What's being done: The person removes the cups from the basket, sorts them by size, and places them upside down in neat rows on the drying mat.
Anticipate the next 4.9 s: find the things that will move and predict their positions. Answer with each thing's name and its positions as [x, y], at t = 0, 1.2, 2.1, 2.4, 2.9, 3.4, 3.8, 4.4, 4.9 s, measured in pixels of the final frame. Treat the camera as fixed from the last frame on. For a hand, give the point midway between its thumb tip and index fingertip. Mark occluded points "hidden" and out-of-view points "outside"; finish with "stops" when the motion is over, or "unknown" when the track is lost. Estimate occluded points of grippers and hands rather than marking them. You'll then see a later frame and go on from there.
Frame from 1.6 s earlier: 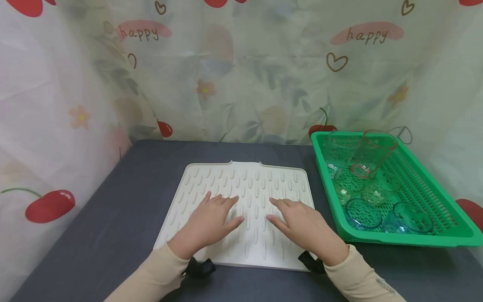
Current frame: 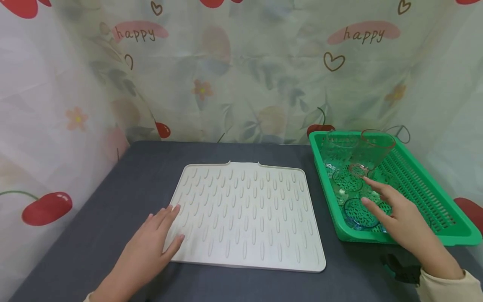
small blue transparent cup: [358, 216] [358, 216] [356, 215] [356, 215] [361, 210] [369, 192] [341, 189] [279, 221] [271, 229]
left hand: [185, 219] [190, 237] stops
right hand: [359, 187] [345, 202] [344, 207] [345, 206] [354, 199] [363, 184] [335, 186] [275, 213] [267, 223]

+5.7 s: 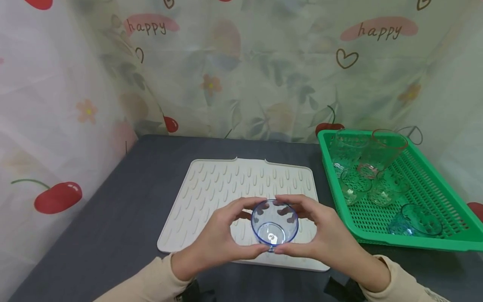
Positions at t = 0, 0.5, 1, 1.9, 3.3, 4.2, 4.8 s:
small blue transparent cup: [274, 225] [275, 223] [275, 222] [274, 222] [267, 184] [231, 164] [219, 168]
left hand: [266, 221] [266, 218] [267, 217] [265, 217] [223, 198] [201, 229] [201, 232]
right hand: [274, 219] [278, 217] [276, 221] [272, 227] [276, 175] [228, 156] [217, 159]

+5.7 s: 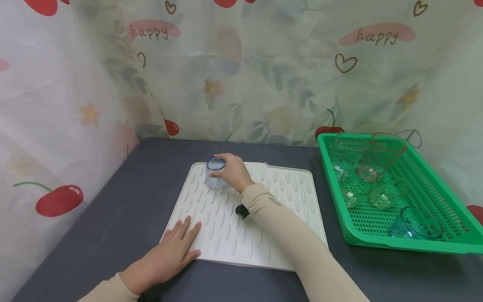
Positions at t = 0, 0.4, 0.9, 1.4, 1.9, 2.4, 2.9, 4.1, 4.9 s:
right hand: [213, 164] [212, 165] [212, 166] [212, 166] [214, 163] [220, 155] [239, 144] [408, 184] [409, 198]

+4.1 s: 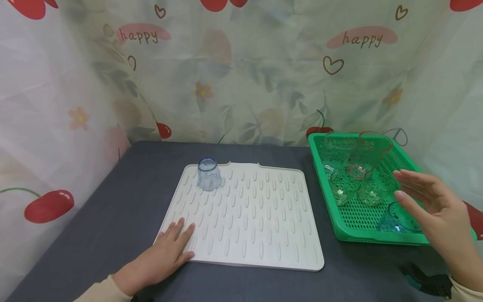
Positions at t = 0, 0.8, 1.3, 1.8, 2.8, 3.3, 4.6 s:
small blue transparent cup: [399, 219] [399, 219] [400, 219] [400, 216] [357, 188] [291, 209] [263, 229]
right hand: [393, 181] [395, 195] [390, 209] [390, 209] [353, 183] [289, 206] [262, 223]

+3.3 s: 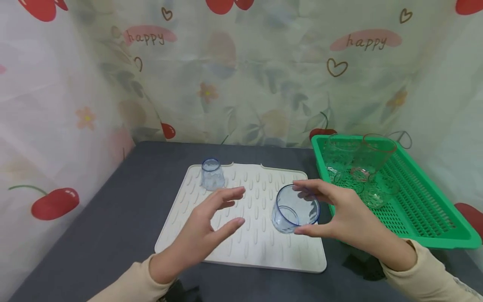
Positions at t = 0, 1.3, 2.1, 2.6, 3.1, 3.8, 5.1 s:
small blue transparent cup: [294, 209] [266, 229] [262, 220] [264, 215] [270, 201] [254, 168] [239, 176]
left hand: [245, 204] [260, 223] [253, 214] [248, 210] [246, 206] [210, 211] [204, 234]
right hand: [292, 206] [265, 223] [265, 225] [273, 221] [284, 197] [259, 159] [237, 166]

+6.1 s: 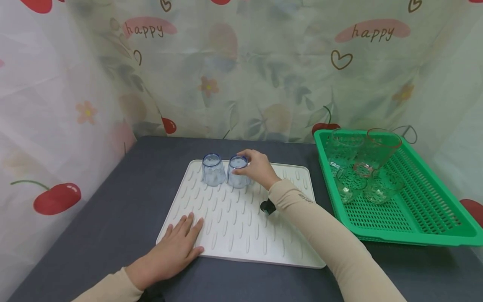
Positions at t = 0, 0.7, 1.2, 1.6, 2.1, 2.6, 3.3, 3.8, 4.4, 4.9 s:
right hand: [235, 163] [235, 163] [235, 163] [237, 158] [250, 144] [276, 137] [342, 137] [343, 159] [339, 175] [339, 178]

